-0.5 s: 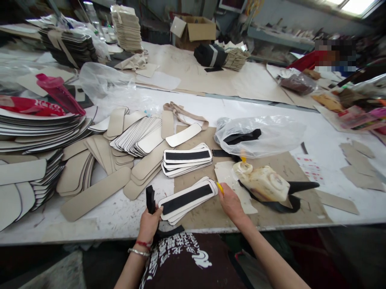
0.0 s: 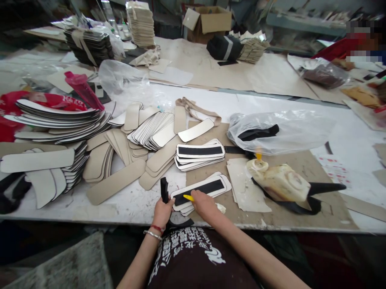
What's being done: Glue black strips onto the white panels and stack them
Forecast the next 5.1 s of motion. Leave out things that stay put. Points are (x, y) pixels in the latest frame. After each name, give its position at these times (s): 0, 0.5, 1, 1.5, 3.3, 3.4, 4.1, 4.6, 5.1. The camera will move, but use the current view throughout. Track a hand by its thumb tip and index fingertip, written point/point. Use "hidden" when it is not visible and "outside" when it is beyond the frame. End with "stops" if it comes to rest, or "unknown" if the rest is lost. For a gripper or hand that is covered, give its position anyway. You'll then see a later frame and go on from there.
yellow glue brush: (189, 197) (198, 187) (230, 180) (236, 188) (242, 194) (242, 193) (243, 187) (234, 185) (229, 184)
bunch of black strips: (165, 191) (166, 190) (164, 191) (155, 194) (155, 187) (156, 187) (158, 191) (162, 190) (162, 188)
left hand: (175, 199)/(173, 200) (175, 199)/(173, 199) (176, 199)/(173, 201) (168, 198)/(168, 192) (173, 192)/(172, 187) (174, 193)/(173, 187) (178, 196)/(175, 192) stops
right hand: (194, 200)/(193, 199) (202, 191)/(202, 190) (227, 180)/(227, 183) (226, 186)/(229, 192) (232, 185)/(229, 191) (232, 185)/(230, 192) (235, 183)/(232, 189) (227, 186)/(228, 190) (221, 187)/(223, 189)

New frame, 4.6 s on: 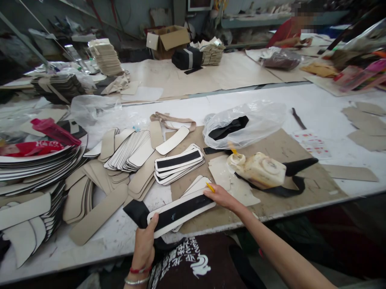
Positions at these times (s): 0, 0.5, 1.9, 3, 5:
yellow glue brush: (211, 188) (208, 188) (216, 192) (211, 194) (203, 151)
bunch of black strips: (138, 214) (139, 212) (135, 215) (124, 215) (140, 164)
white panel with black strip: (182, 211) (181, 211) (179, 210) (178, 200) (177, 165)
left hand: (158, 215)/(155, 209) (159, 213)/(156, 209) (153, 215)/(153, 209) (134, 210)/(143, 205) (152, 165)/(152, 170)
right hand: (205, 191)/(207, 194) (200, 193)/(204, 195) (206, 192)/(211, 199) (200, 188)/(206, 194) (196, 151)/(199, 158)

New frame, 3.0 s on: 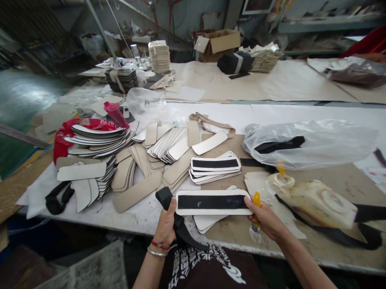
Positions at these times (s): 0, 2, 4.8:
yellow glue brush: (256, 209) (245, 160) (316, 188)
bunch of black strips: (165, 199) (179, 157) (186, 193)
white panel with black strip: (213, 202) (212, 167) (218, 165)
left hand: (177, 199)/(181, 196) (192, 161)/(189, 166) (196, 203)/(188, 212)
right hand: (244, 197)/(248, 206) (236, 158)/(238, 166) (316, 183)/(307, 185)

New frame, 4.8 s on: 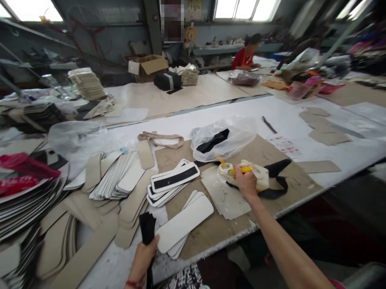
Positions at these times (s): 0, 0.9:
yellow glue brush: (241, 170) (190, 223)
bunch of black strips: (147, 228) (145, 238)
left hand: (160, 234)/(154, 250) (153, 248)/(155, 260)
right hand: (239, 168)/(237, 170) (185, 224)/(186, 222)

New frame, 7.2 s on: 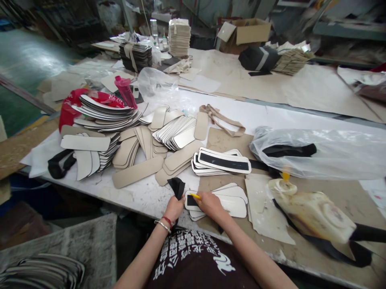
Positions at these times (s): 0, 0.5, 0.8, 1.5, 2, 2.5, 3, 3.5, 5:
yellow glue brush: (197, 197) (198, 197) (245, 203) (242, 201) (241, 201) (250, 205) (255, 209) (245, 207) (260, 210)
black strip: (195, 202) (197, 203) (211, 203) (209, 203) (207, 202) (209, 202) (211, 203) (208, 204) (214, 202)
right hand: (195, 197)/(197, 199) (200, 202)/(204, 202) (242, 206)/(243, 210) (238, 203)/(241, 206) (238, 204)/(240, 206) (242, 204)/(246, 210) (246, 206)/(245, 212) (239, 203)/(238, 208) (249, 201)/(246, 208)

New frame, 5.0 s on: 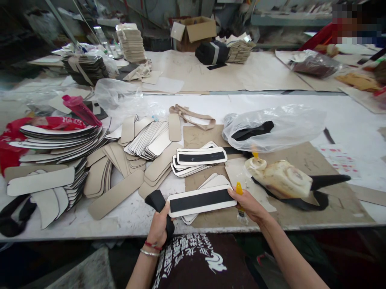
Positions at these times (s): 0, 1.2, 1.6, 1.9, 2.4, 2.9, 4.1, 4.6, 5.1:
yellow glue brush: (240, 194) (242, 185) (237, 161) (241, 179) (206, 199) (240, 190) hidden (212, 199) (215, 199)
bunch of black strips: (157, 201) (165, 189) (157, 176) (172, 202) (170, 199) (169, 199) hidden hidden (170, 198)
white panel: (201, 200) (203, 185) (199, 150) stops
black strip: (201, 200) (203, 185) (199, 150) stops
left hand: (171, 202)/(175, 205) (180, 188)/(179, 192) (174, 177)/(172, 181) (184, 211)/(181, 217) (180, 209)/(179, 216) (181, 208)/(179, 216) unknown
right hand: (229, 190)/(229, 196) (231, 178)/(233, 183) (228, 161)/(230, 168) (232, 174)/(227, 180) (200, 197)/(201, 199) (232, 186)/(232, 188) unknown

